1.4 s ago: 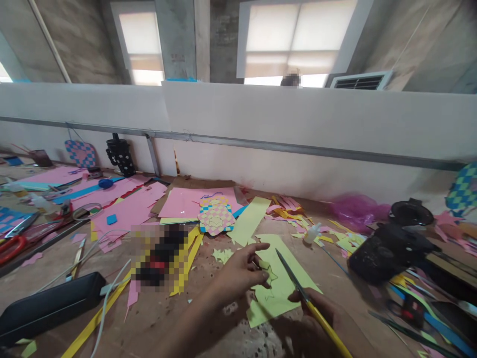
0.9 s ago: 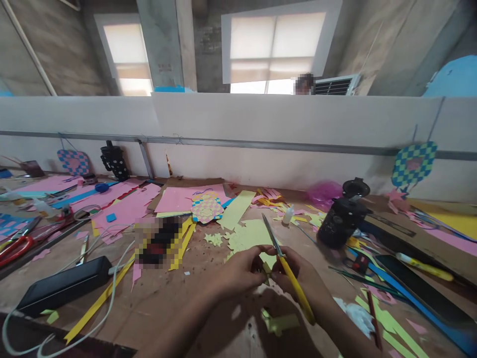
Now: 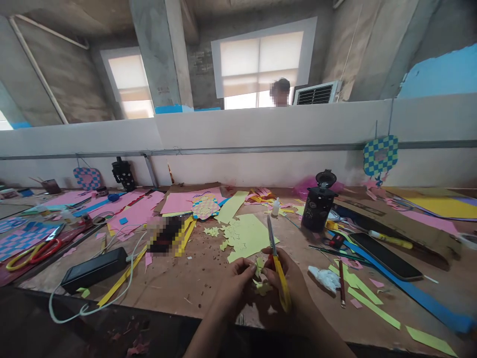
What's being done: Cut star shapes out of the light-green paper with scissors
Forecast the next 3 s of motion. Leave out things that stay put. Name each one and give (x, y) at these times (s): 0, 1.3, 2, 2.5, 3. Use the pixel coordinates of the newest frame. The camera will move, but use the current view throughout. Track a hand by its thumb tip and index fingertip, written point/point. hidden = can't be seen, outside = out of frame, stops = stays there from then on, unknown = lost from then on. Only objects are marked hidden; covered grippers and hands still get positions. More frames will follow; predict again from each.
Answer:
red and yellow handled scissors: (277, 261) hidden hidden hidden (185, 267)
small light-green paper star piece: (259, 268) hidden hidden hidden (164, 232)
brown cardboard sheet: (399, 225) (381, 218) hidden hidden (257, 308)
right hand: (261, 270)/(264, 254) (376, 225)/(377, 217) unknown

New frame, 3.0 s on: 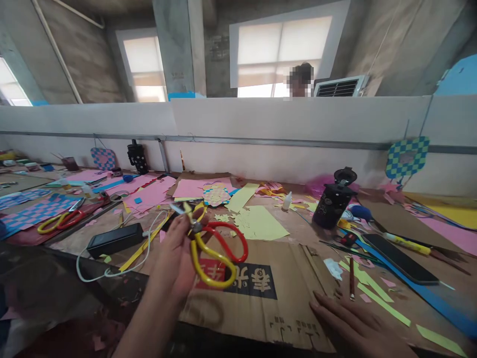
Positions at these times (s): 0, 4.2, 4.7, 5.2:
red and yellow handled scissors: (206, 242) (152, 234) (169, 243) (232, 231)
small light-green paper star piece: (186, 208) (121, 211) (144, 219) (221, 207)
left hand: (191, 216)/(192, 213) (124, 220)/(136, 213) (147, 228)/(151, 219) (220, 208)/(219, 207)

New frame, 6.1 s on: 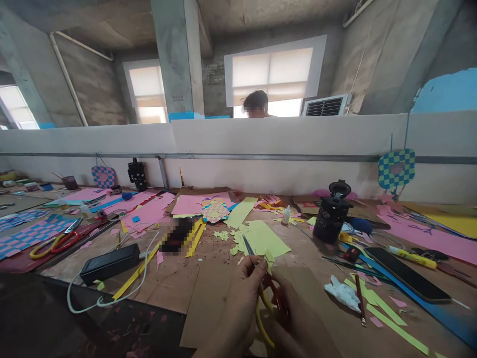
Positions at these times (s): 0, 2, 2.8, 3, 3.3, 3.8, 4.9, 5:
red and yellow handled scissors: (263, 281) (321, 277) (311, 315) (308, 320) stops
small light-green paper star piece: (268, 260) (290, 283) (270, 276) (272, 278) stops
left hand: (267, 260)/(263, 267) (268, 285)/(266, 282) (273, 276)/(269, 287) (277, 278)/(272, 289) stops
right hand: (269, 311)/(266, 274) (298, 280)/(300, 258) (314, 338)/(293, 315) (309, 346)/(291, 323) (308, 345)/(287, 322) (305, 347)/(289, 322) stops

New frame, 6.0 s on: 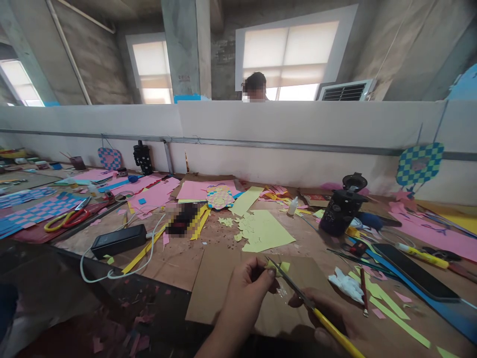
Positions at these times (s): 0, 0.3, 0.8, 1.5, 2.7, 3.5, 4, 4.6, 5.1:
red and yellow handled scissors: (312, 308) (311, 308) (311, 307) (308, 305) (308, 308) (308, 307) (312, 299) (316, 290) (314, 270)
small light-green paper star piece: (279, 267) (279, 267) (279, 267) (278, 265) (279, 266) (279, 267) (279, 268) (280, 273) (289, 283)
left hand: (280, 265)/(273, 276) (281, 266)/(273, 276) (279, 266)/(271, 275) (280, 268)/(275, 279) (279, 267)/(277, 278) (280, 267)/(276, 279) (281, 266)/(275, 278) (280, 266)/(275, 280) (285, 278)/(284, 293)
right hand: (308, 331)/(291, 309) (308, 331)/(291, 309) (308, 331)/(292, 310) (303, 327)/(288, 303) (300, 324)/(287, 306) (309, 328)/(288, 311) unknown

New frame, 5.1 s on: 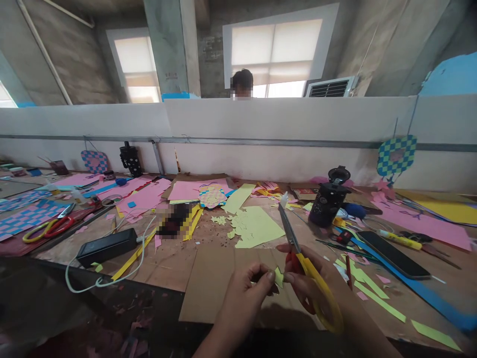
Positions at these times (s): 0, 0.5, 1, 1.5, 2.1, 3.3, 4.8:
red and yellow handled scissors: (302, 262) (301, 260) (298, 265) (303, 286) (288, 292) stops
small light-green paper star piece: (279, 276) (280, 278) (286, 291) (261, 255) stops
left hand: (274, 272)/(274, 286) (276, 270)/(276, 287) (283, 285)/(280, 286) (263, 253)/(255, 258) stops
right hand: (281, 271)/(278, 249) (281, 275)/(279, 252) (278, 276)/(274, 255) (294, 300)/(282, 288) (283, 308)/(272, 296) (281, 306)/(271, 292) (284, 307)/(273, 295)

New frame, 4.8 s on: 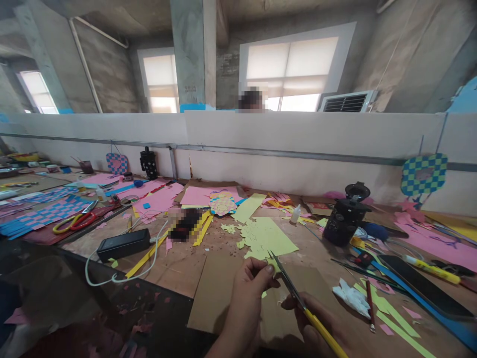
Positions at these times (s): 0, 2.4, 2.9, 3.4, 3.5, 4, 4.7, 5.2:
red and yellow handled scissors: (304, 309) hidden (305, 298) (306, 257) (300, 251) (283, 235) stops
small light-green paper star piece: (274, 265) (279, 269) (278, 261) (275, 260) (275, 259) (263, 242) (240, 221) (233, 221)
left hand: (274, 265)/(267, 270) (279, 267)/(273, 275) (271, 252)/(271, 264) (277, 257)/(273, 265) (276, 257)/(272, 264) (265, 244)/(260, 248) (239, 227)/(238, 231) (230, 222)/(235, 221)

